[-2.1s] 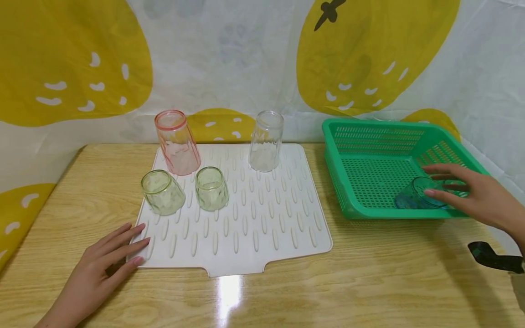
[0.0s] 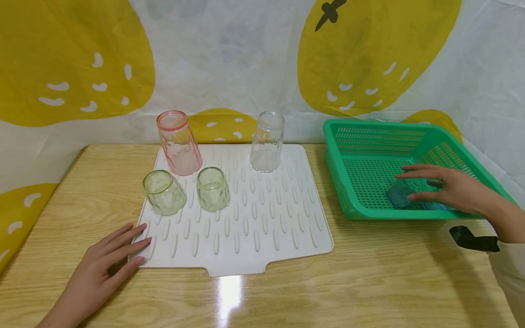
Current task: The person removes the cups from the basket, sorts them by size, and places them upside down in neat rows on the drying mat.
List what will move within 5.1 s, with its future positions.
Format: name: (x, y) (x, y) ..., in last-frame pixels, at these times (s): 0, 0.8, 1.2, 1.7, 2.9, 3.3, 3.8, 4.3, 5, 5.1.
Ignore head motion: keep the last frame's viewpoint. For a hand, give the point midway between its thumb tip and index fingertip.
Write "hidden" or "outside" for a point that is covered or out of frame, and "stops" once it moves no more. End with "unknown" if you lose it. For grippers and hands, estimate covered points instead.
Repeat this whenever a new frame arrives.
small blue glass cup: (408, 191) (402, 178) (394, 169) (382, 164) (327, 177) (296, 192) (273, 206) (266, 215) (268, 220) (267, 220)
right hand: (412, 190) (412, 173) (412, 165) (402, 162) (348, 180) (316, 196) (294, 210) (291, 217) stops

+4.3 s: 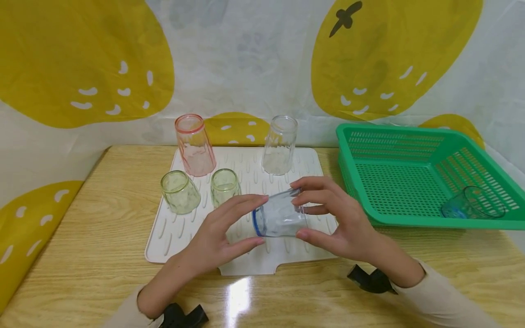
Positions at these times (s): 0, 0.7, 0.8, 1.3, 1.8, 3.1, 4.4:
small blue glass cup: (279, 216) (280, 222) (279, 221) (271, 219) (271, 220) (281, 194) (275, 182)
left hand: (272, 222) (274, 226) (274, 225) (268, 221) (269, 224) (210, 234) (173, 243)
right hand: (303, 219) (303, 219) (300, 218) (283, 234) (276, 236) (294, 203) (288, 187)

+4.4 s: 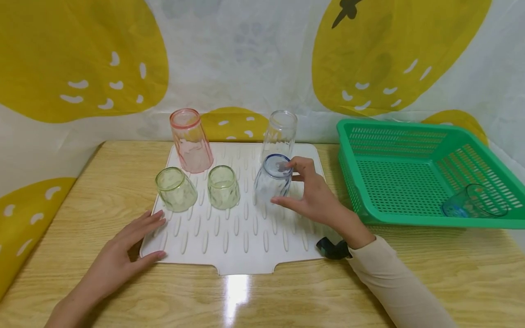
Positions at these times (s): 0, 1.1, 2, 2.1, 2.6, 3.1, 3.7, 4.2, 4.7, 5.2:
small blue glass cup: (273, 179) (268, 184) (266, 188) (266, 188) (265, 189) stops
left hand: (169, 241) (158, 248) stops
right hand: (286, 184) (281, 188) (279, 191) stops

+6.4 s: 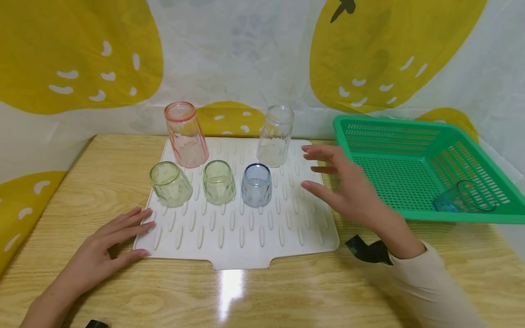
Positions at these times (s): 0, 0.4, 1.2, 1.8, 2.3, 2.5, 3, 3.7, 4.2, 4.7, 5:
small blue glass cup: (463, 198) (463, 198) (463, 198) (463, 198) (463, 198) (463, 198) (463, 198) (457, 196) (452, 195) (446, 178) (436, 167)
right hand: (311, 170) (357, 164) (425, 159) (453, 168) (471, 175) (471, 177) (467, 180) (460, 192) (462, 189) (463, 171) (456, 163)

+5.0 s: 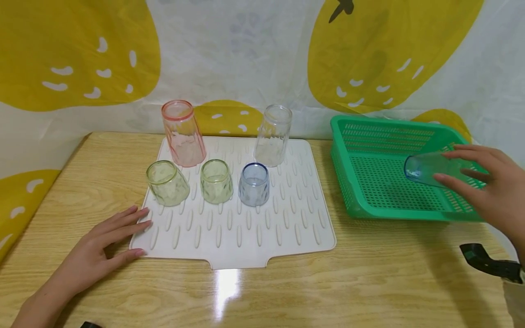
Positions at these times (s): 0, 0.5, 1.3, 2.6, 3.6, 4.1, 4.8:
small blue glass cup: (433, 169) (416, 164) (378, 165) (287, 210) (258, 223) (257, 224) (251, 220)
left hand: (149, 241) (150, 239) (159, 233) (240, 221) (252, 225) (252, 224) (245, 220)
right hand: (451, 164) (439, 164) (404, 174) (312, 224) (283, 239) (277, 229) (266, 226)

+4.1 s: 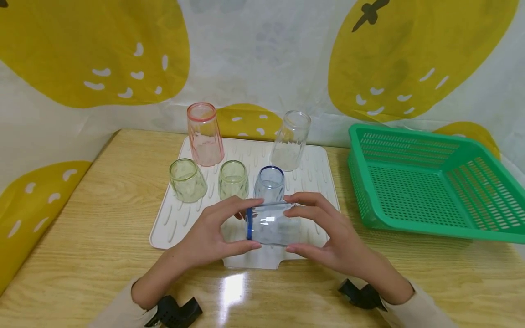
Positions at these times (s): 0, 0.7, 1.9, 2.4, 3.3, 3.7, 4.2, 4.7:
small blue glass cup: (273, 225) (267, 220) (269, 225) (284, 207) (313, 182) (315, 180) (310, 183) (311, 186)
left hand: (267, 225) (261, 220) (264, 225) (239, 216) (179, 227) (171, 230) stops
right hand: (292, 232) (281, 228) (271, 242) (291, 217) (327, 193) (328, 188) (320, 188) (323, 191)

